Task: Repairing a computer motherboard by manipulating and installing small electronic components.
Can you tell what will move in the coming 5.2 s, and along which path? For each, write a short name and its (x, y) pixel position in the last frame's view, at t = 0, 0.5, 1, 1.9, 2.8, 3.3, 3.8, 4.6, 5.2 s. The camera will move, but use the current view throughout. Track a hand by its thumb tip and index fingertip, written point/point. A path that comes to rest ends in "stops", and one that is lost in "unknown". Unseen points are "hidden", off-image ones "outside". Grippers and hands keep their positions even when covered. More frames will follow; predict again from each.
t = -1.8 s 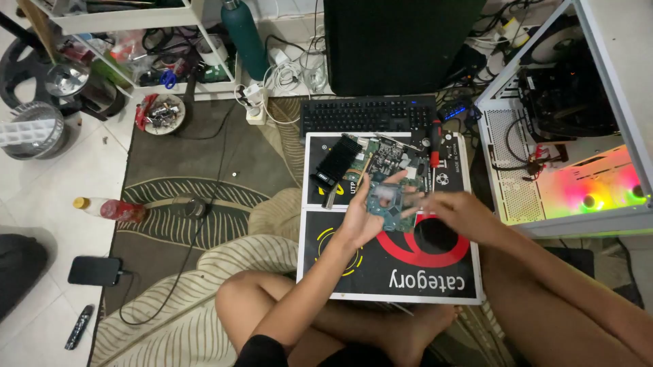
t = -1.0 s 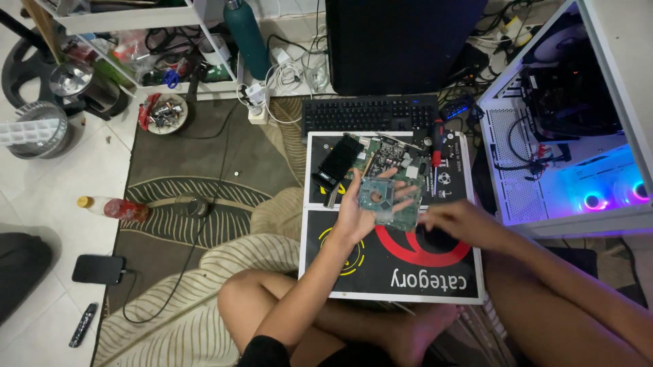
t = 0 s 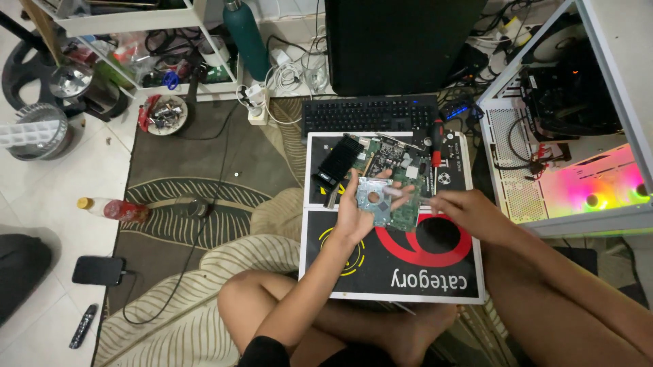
small blue circuit board: (373, 199) (375, 200) (379, 197) (386, 203) (386, 202) (384, 206) (384, 207) stops
translucent orange toothbrush: (419, 200) (413, 208) (413, 207) (417, 195) (413, 193) (407, 202) (403, 211) (407, 199) (402, 219)
left hand: (350, 165)/(389, 168) (352, 166)/(391, 170) (354, 166)/(395, 169) (366, 168)/(406, 174) (357, 168)/(409, 175) (346, 169)/(411, 175) (343, 174)/(409, 179) (342, 176)/(411, 181) (337, 175)/(403, 179)
right hand: (437, 204)/(433, 215) (435, 214)/(433, 224) (430, 212)/(430, 226) (432, 202)/(431, 209) (428, 197)/(427, 209) (423, 207)/(422, 217) (414, 216)/(418, 227) (425, 203)/(425, 219) (416, 225)/(421, 235)

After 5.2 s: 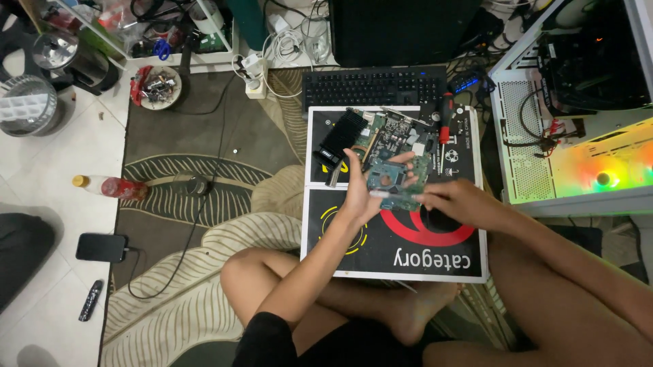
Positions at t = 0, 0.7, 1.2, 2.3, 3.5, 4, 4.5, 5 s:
translucent orange toothbrush: (408, 197) (417, 204) (417, 202) (415, 202) (414, 197) (416, 189) (421, 181) (423, 169)
left hand: (340, 150)/(410, 154) (337, 146)/(401, 149) (352, 142)/(401, 148) (362, 143)/(405, 148) (367, 145)/(411, 149) stops
right hand: (422, 203)/(428, 214) (431, 209)/(435, 218) (431, 205)/(435, 213) (428, 207)/(430, 215) (429, 200)/(433, 211) (428, 195)/(432, 204) (432, 189)/(432, 196) (440, 176)/(438, 185)

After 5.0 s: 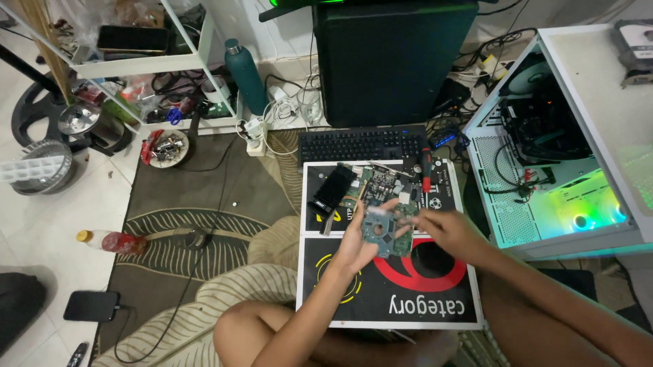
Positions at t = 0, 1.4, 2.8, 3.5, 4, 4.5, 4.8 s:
translucent orange toothbrush: (404, 217) (409, 218) (408, 236) (409, 238) (407, 237) (405, 228) (403, 217)
right hand: (419, 223)/(420, 231) (423, 221)/(425, 230) (426, 240)/(420, 245) (421, 239)/(418, 247) (418, 240)/(417, 247) (422, 233)/(417, 235) (420, 221)/(416, 224)

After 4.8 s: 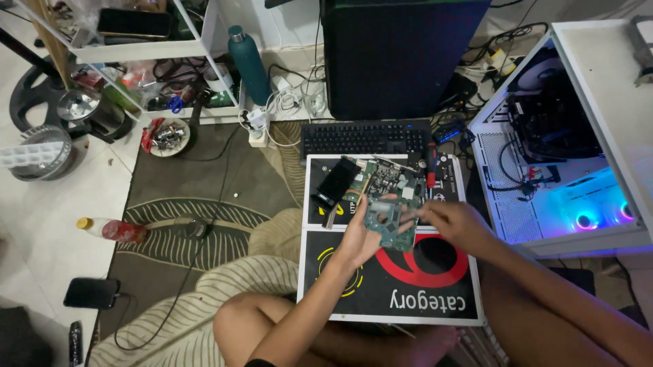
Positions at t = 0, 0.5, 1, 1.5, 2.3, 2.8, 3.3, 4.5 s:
translucent orange toothbrush: (408, 211) (405, 221) (402, 227) (405, 223) (408, 216) (406, 230) (409, 232) (413, 222)
left hand: (362, 191)/(394, 194) (368, 191)/(398, 193) (367, 192)/(396, 193) (371, 197)/(400, 189) (370, 200)/(398, 190) (370, 193)/(395, 183) (355, 193)/(389, 188) (346, 193)/(379, 199)
right hand: (425, 216)/(421, 218) (411, 227)/(410, 228) (411, 231)/(414, 231) (416, 227)/(416, 229) (423, 218)/(423, 224) (421, 234)/(424, 239) (426, 235)/(425, 237) (431, 229)/(428, 227)

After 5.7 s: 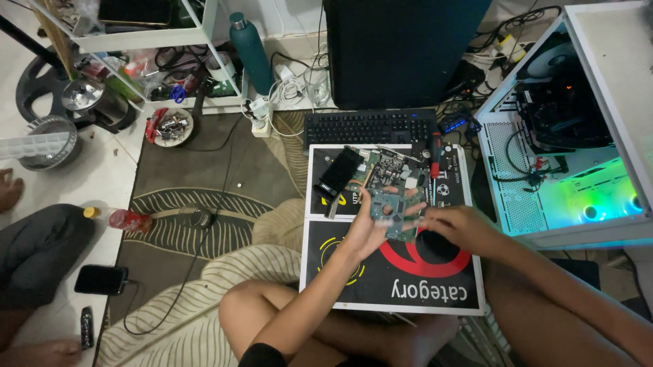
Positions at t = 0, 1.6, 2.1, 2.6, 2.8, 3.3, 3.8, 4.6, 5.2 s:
translucent orange toothbrush: (412, 223) (437, 214) (439, 215) (434, 214) (435, 216) (421, 209) (408, 202) (402, 211) (407, 195)
left hand: (359, 185)/(395, 191) (391, 197)/(399, 189) (391, 196)/(400, 189) (385, 197)/(393, 191) (389, 200)/(399, 190) (386, 195)/(394, 188) (358, 181)/(396, 180) (365, 184)/(390, 180) (367, 185)/(391, 181)

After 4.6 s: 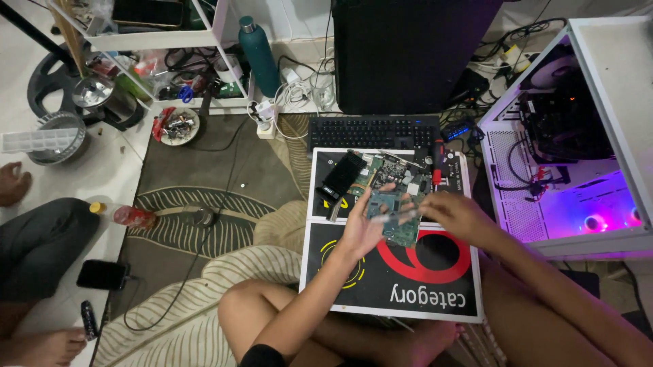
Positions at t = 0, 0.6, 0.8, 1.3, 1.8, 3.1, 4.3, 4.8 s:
translucent orange toothbrush: (405, 214) (410, 198) (410, 206) (409, 215) stops
left hand: (369, 186)/(394, 183) (371, 186)/(395, 184) (374, 186)/(398, 185) (372, 187)/(397, 186) (373, 186)/(398, 187) (372, 187)/(397, 189) (376, 188)/(404, 186) (380, 189)/(407, 188)
right hand: (424, 211)/(423, 209) (428, 202)/(425, 202) (426, 205)/(427, 207) (423, 214)/(424, 218) stops

